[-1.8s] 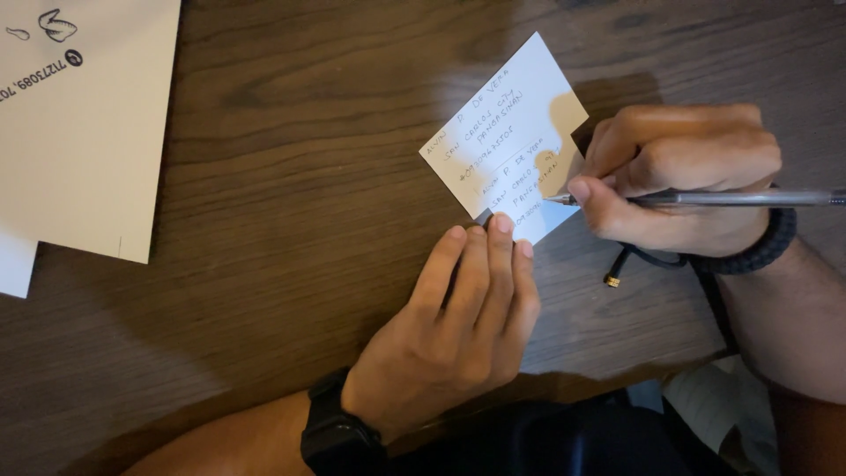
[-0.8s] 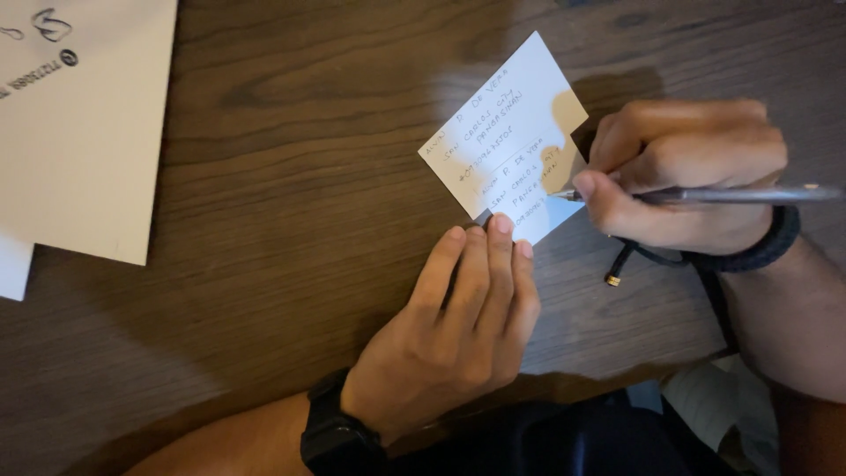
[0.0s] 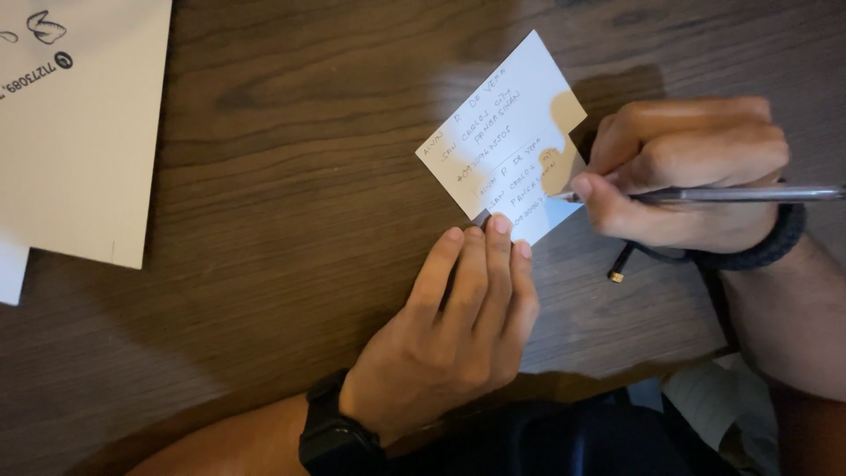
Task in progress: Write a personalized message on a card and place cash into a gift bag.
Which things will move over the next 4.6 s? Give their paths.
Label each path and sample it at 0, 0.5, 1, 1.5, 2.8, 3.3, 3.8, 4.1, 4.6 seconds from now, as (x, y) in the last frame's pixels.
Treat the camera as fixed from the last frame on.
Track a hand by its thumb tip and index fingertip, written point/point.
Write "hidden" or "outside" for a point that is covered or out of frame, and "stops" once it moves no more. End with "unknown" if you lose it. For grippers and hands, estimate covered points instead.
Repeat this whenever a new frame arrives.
clear ballpoint pen: (703, 194) (712, 192) (711, 184) (711, 185) (595, 244) (559, 273) outside (727, 251) outside
larger white handwritten card: (497, 122) (497, 122) (497, 122) (497, 122) (485, 171) (494, 265) (677, 180) (686, 184) outside
small white handwritten card: (533, 192) (533, 192) (533, 192) (533, 192) (516, 248) (526, 216) (787, 147) (835, 132) (835, 132)
left hand: (514, 265)/(517, 247) (520, 270)/(520, 248) (516, 265)/(520, 249) (514, 262)/(521, 248) (485, 284)/(459, 226) (454, 320)/(475, 286) (458, 312)/(477, 282) (459, 318)/(477, 284) (482, 332)/(534, 292)
right hand: (563, 177)/(629, 204) (569, 175)/(638, 203) (579, 164)/(646, 199) (580, 162)/(650, 196) (521, 229)/(516, 155) (505, 276)/(500, 196) (845, 136)/(845, 89) (687, 223)/(692, 177) outside

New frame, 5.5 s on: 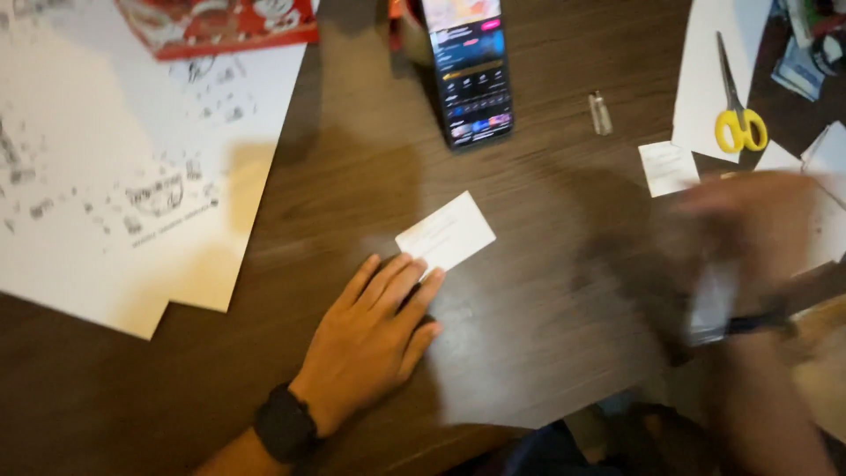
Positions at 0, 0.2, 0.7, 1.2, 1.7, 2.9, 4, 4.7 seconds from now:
clear ballpoint pen: (711, 284) (516, 301) (505, 281) (494, 274) (468, 197) (466, 190) stops
larger white handwritten card: (447, 234) (427, 206) (421, 193) (428, 197) (415, 222) (448, 205) stops
small white paper card: (540, 208) (453, 230) (448, 220) (452, 222) (456, 242) (476, 242) stops
left hand: (442, 324)/(441, 273) (440, 313)/(433, 260) (420, 282)/(420, 250) (427, 288)/(422, 247) (429, 293)/(425, 249) (417, 272)/(424, 239) (417, 267)/(424, 236) (415, 264)/(423, 233)
right hand: (717, 214)/(704, 198) (475, 246)/(468, 234) (466, 246)/(453, 238) (457, 244)/(443, 238) (410, 215)/(427, 201) (404, 206)/(434, 209) (406, 207)/(437, 210) (409, 201)/(440, 207)

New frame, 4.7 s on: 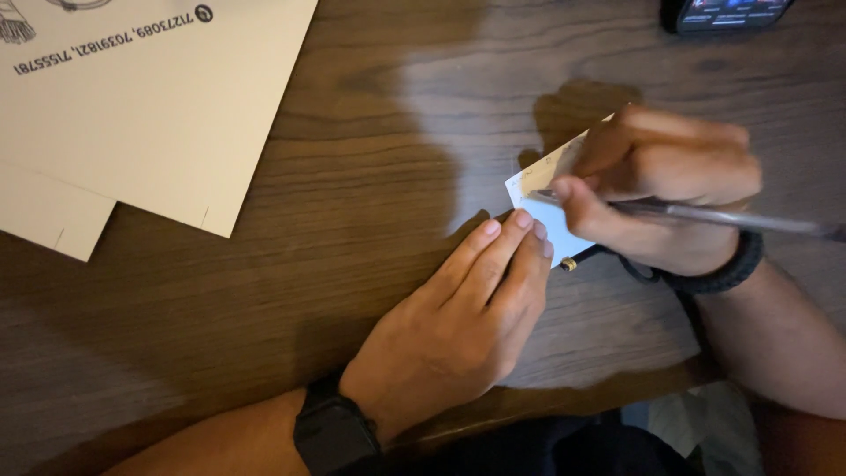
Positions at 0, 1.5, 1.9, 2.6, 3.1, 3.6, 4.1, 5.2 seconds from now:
clear ballpoint pen: (687, 213) (704, 194) (703, 195) (719, 175) (714, 179) (724, 171) (734, 175) (743, 170)
left hand: (531, 303)/(545, 241) (535, 295)/(546, 242) (535, 293)/(545, 242) (536, 291)/(544, 242) (538, 283)/(545, 239) (535, 292)/(545, 240) (534, 300)/(550, 245) (543, 291)/(553, 247)
right hand: (544, 181)/(597, 210) (568, 172)/(629, 194) (574, 168)/(636, 195) (588, 155)/(643, 181) (595, 151)/(656, 182) (600, 143)/(652, 181) (607, 147)/(672, 180) (617, 138)/(682, 172)

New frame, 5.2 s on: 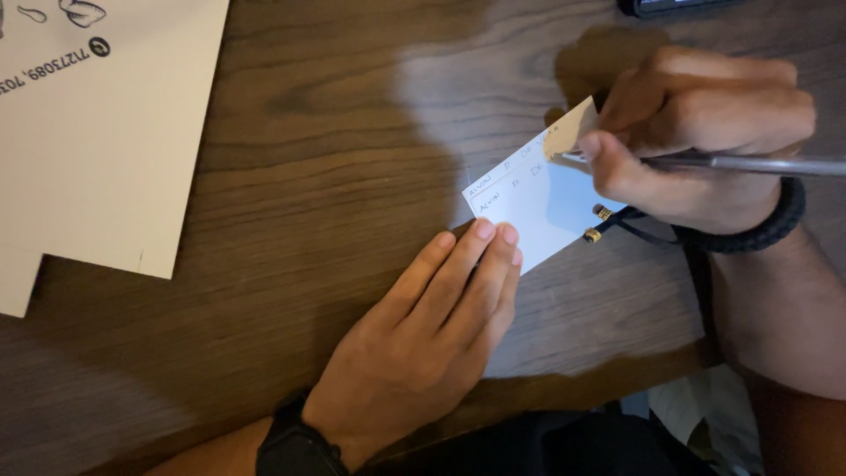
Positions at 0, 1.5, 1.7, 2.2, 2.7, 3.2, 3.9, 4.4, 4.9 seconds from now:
clear ballpoint pen: (707, 161) (707, 150) (709, 148) (681, 248) (674, 237) (665, 239) (669, 239) (673, 241) (680, 232)
larger white handwritten card: (527, 151) (527, 173) (528, 179) (540, 165) stops
small white paper card: (541, 205) (548, 219) (556, 227) (558, 217) stops
left hand: (505, 303)/(515, 253) (516, 326)/(531, 267) (519, 335)/(534, 283) (522, 327)/(534, 270) (526, 319)/(528, 262) (526, 317)/(528, 259) (526, 319)/(528, 263) (529, 321)/(527, 259) (521, 313)/(523, 283)
right hand: (574, 133)/(645, 165) (570, 137)/(634, 134) (574, 136)/(632, 132) (588, 231)/(621, 236) (560, 227)/(618, 241) (556, 226)/(604, 242) (561, 231)/(617, 241) (562, 222)/(620, 241) (581, 218)/(645, 235)

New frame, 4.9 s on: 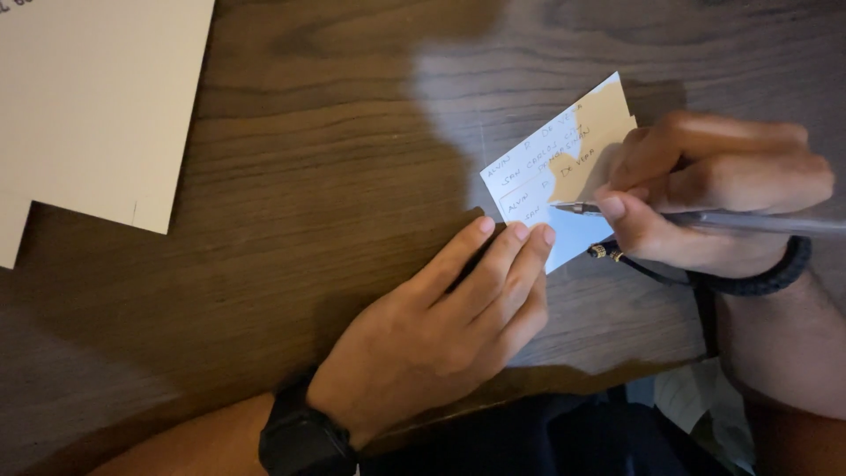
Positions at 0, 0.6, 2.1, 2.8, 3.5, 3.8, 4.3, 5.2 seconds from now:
clear ballpoint pen: (701, 217) (703, 217) (718, 211) (723, 191) (739, 182) (735, 183) (743, 180) (775, 165)
small white paper card: (567, 201) (567, 201) (567, 201) (567, 201) (567, 201) (567, 201) (567, 201) (581, 216)
left hand: (530, 299)/(532, 268) (530, 298)/(532, 269) (533, 304)/(537, 270) (532, 301)/(531, 269) (536, 296)/(540, 270) (537, 294)/(542, 270) (540, 296)/(543, 267) (542, 326)/(547, 289)
right hand: (595, 200)/(662, 220) (592, 193)/(651, 216) (613, 180)/(672, 211) (631, 185)/(677, 186) (618, 174)/(680, 189) (620, 169)/(688, 189) (626, 161)/(696, 184) (662, 162)/(720, 137)

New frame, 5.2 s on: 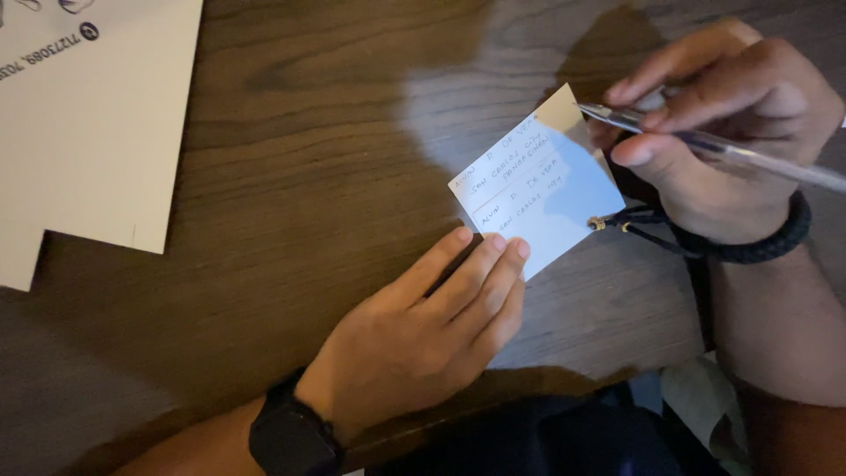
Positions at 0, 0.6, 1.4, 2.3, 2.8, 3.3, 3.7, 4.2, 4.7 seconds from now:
clear ballpoint pen: (716, 147) (676, 218) (678, 220) (684, 218) (685, 216) (683, 213) (686, 213) (692, 211) (694, 207)
right hand: (615, 152)/(665, 124) (554, 221)/(607, 228) (558, 215)/(616, 230) (568, 203)/(631, 226) (570, 204)/(629, 227) (573, 204)/(632, 223) (576, 201)/(635, 222) (580, 192)/(651, 216) (589, 184)/(650, 213)

